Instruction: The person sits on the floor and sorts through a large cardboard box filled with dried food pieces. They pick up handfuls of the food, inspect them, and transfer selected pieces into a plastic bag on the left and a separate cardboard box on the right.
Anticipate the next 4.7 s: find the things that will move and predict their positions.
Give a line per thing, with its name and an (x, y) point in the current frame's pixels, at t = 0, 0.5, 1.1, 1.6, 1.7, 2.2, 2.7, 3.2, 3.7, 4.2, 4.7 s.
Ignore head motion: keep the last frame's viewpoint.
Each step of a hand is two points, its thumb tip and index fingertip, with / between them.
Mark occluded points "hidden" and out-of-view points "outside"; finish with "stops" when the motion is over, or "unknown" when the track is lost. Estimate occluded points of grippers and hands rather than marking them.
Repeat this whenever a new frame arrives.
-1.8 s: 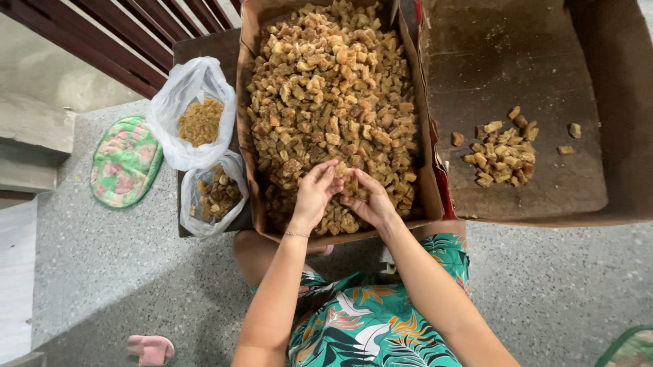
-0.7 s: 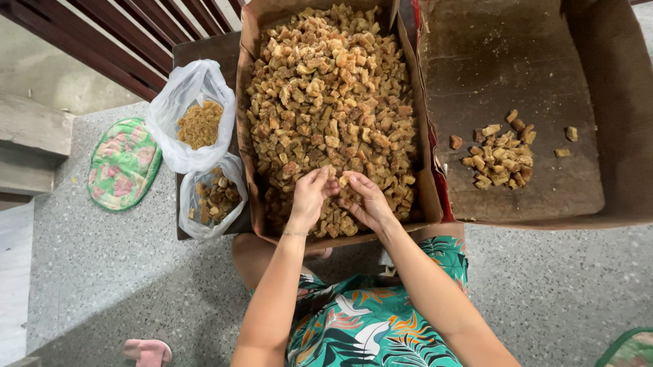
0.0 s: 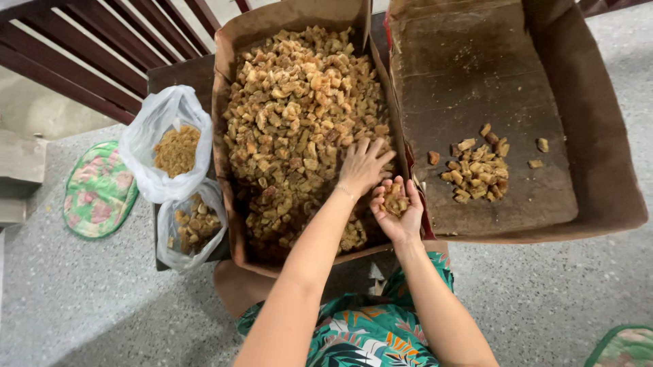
handful of dried food pieces: (396, 200) (370, 194) (348, 203) (349, 206) (348, 204) (343, 208) (381, 188) (471, 175) hidden hidden hidden
single dried food piece: hidden hidden hidden hidden hidden hidden (310, 165) (306, 172) (238, 210) hidden hidden
left hand: (385, 171)/(392, 148) (322, 182)/(320, 172) (334, 174)/(341, 175) (300, 162)/(317, 159) (294, 164)/(311, 160) (310, 197)/(308, 186) (304, 172)/(300, 162) (308, 180)/(301, 170) (239, 220)/(238, 211) (225, 209)/(219, 198) (306, 214)/(289, 191)
right hand: (410, 182)/(401, 180) (384, 175)/(372, 169) (366, 180)/(337, 176) (366, 178)/(338, 173) (367, 178)/(339, 175) (360, 182)/(334, 182) (385, 172)/(377, 166) (484, 162)/(496, 152) (343, 193)/(350, 174) (354, 197)/(356, 178) (352, 202)/(355, 186)

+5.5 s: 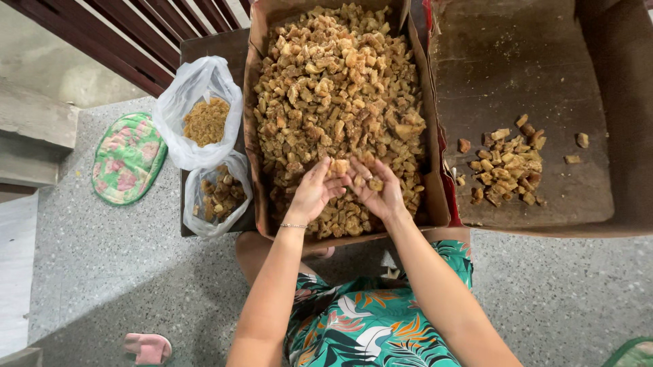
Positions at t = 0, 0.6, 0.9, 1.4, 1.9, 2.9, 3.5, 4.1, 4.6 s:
handful of dried food pieces: (355, 173) (358, 179) (354, 187) (356, 178) (357, 178) (381, 177) (376, 175) (394, 175) (361, 181)
left hand: (324, 161)/(339, 165) (348, 178)/(350, 164) (342, 176)/(349, 157) (342, 178)/(337, 152) (339, 168)/(348, 163) (367, 175)/(367, 173) (344, 167)/(345, 159) (343, 170)/(341, 154) (342, 186)/(361, 159)
right hand: (380, 161)/(363, 155) (369, 172)/(358, 162) (360, 171)/(347, 173) (373, 162)/(355, 157) (381, 157)/(353, 159) (398, 158)/(377, 151) (403, 158)/(378, 155) (418, 158)/(396, 152) (379, 153)/(353, 148)

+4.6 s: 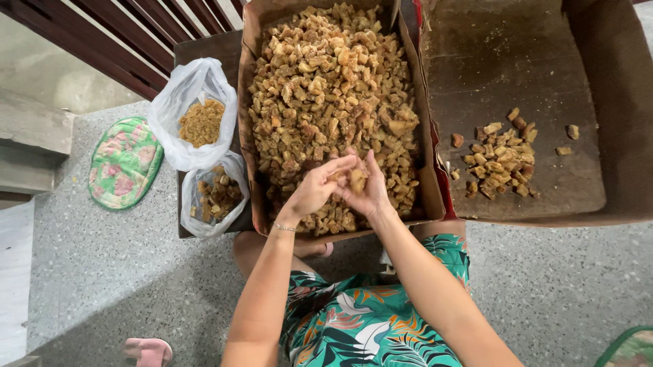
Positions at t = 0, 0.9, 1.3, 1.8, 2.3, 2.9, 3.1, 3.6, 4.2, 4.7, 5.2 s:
handful of dried food pieces: (356, 179) (490, 149) (517, 160) hidden hidden hidden hidden hidden hidden hidden hidden
handful of dried food pieces: hidden hidden hidden (359, 163) (330, 162) (353, 172) (358, 175) (350, 176) (354, 171) (354, 171) (363, 175)
left hand: (337, 185)/(355, 158) (350, 208)/(344, 171) (396, 207)/(405, 166) (363, 192)/(365, 169) (339, 171)/(332, 144) (340, 160)/(343, 149) (348, 176)/(353, 159) (339, 165)/(334, 160) (309, 149)/(323, 147) (331, 155)/(344, 145) (342, 150)/(346, 136)
right hand: (372, 151)/(347, 147) (505, 131)/(496, 127) (539, 143)/(545, 142) (410, 154)/(410, 149) (352, 162)/(346, 152) (369, 148)/(343, 149) (373, 149)/(342, 151) (356, 161)/(353, 160) (379, 153)/(354, 148) (377, 154)/(349, 152) (385, 157)/(359, 153)

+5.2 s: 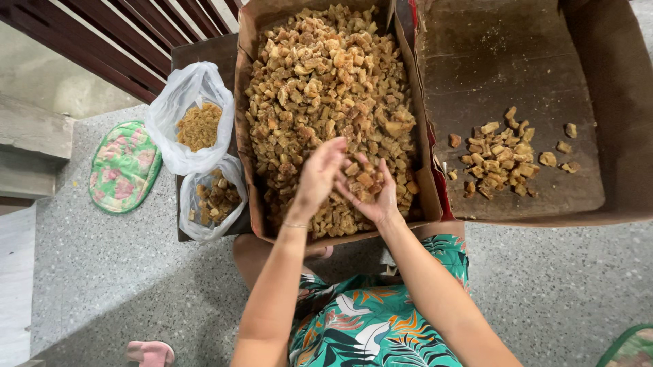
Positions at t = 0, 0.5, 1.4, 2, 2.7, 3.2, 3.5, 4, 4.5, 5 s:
handful of dried food pieces: (362, 178) (374, 181) (368, 180) (365, 180) (487, 149) hidden hidden hidden hidden hidden
handful of dried food pieces: hidden hidden hidden hidden hidden hidden (316, 189) (357, 178) (358, 183) (363, 185)
left hand: (341, 154)/(345, 140) (334, 194)/(334, 187) (319, 170)/(328, 169) (334, 168)/(336, 161) (329, 210)/(315, 183) (317, 216)/(293, 182) (324, 200)/(313, 176) (336, 171)/(335, 158) (352, 174)/(357, 164) (347, 170)/(347, 153)
right hand: (384, 160)/(359, 156) (386, 162)/(372, 159) (391, 162)/(364, 153) (385, 160)/(361, 154) (502, 125)/(504, 122) (439, 132)/(433, 137) (355, 170)/(343, 165) (384, 162)/(358, 159) stops

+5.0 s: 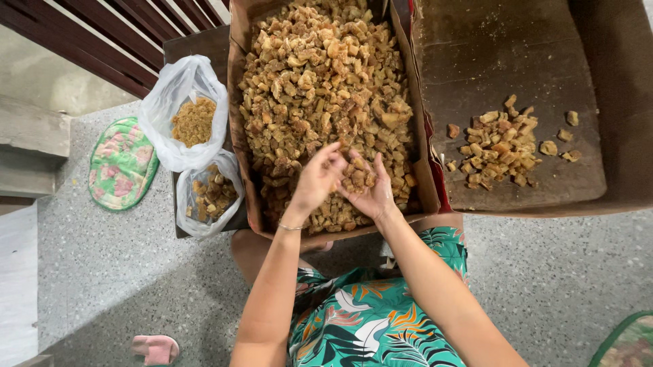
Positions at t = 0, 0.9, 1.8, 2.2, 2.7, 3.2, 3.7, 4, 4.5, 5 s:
handful of dried food pieces: (358, 177) (350, 180) (355, 179) (426, 148) hidden hidden hidden hidden hidden hidden
handful of dried food pieces: hidden hidden hidden hidden hidden (328, 173) (337, 175) (336, 179) (339, 183) (338, 172)
left hand: (341, 163)/(340, 145) (334, 168)/(334, 164) (341, 171)/(344, 163) (293, 177)/(290, 167) (290, 177)/(283, 155) (328, 179)/(327, 160) (329, 173)/(330, 166) (330, 169)/(327, 166) (335, 171)/(333, 168) (318, 168)/(325, 165)
right hand: (382, 152)/(351, 150) (365, 156)/(339, 156) (367, 162)/(349, 157) (450, 127)/(425, 133) (460, 116)/(471, 106) (342, 167)/(332, 160) (348, 166)/(337, 160) (338, 175)/(332, 163) (342, 171)/(337, 171) (362, 158)/(350, 159)

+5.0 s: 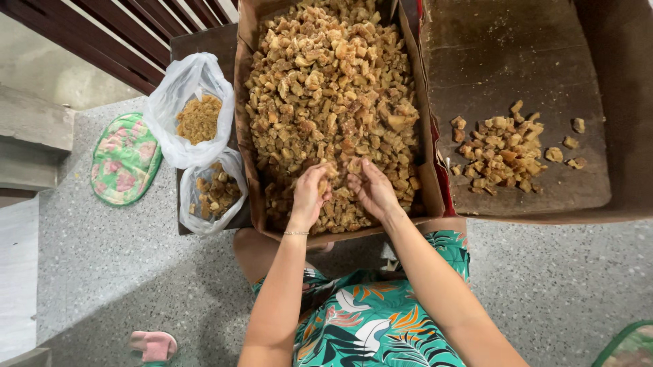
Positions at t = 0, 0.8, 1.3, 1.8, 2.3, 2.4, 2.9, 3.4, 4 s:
handful of dried food pieces: (342, 173) (345, 178) (347, 182) (362, 183) (376, 175) (374, 175) (353, 182) stops
left hand: (322, 168)/(329, 166) (343, 175)/(345, 172) (336, 174)/(345, 163) (334, 175)/(343, 154) (336, 194)/(330, 179) (329, 188)/(326, 175) (337, 169)/(341, 166) (340, 175)/(340, 166) (344, 169)/(349, 159)
right hand: (367, 160)/(354, 161) (363, 163)/(349, 158) (370, 155)/(346, 157) (373, 156)/(350, 158) (393, 152)/(376, 145) (386, 152)/(372, 146) (365, 158)/(345, 157) (363, 164)/(349, 164) (370, 158)/(346, 162)

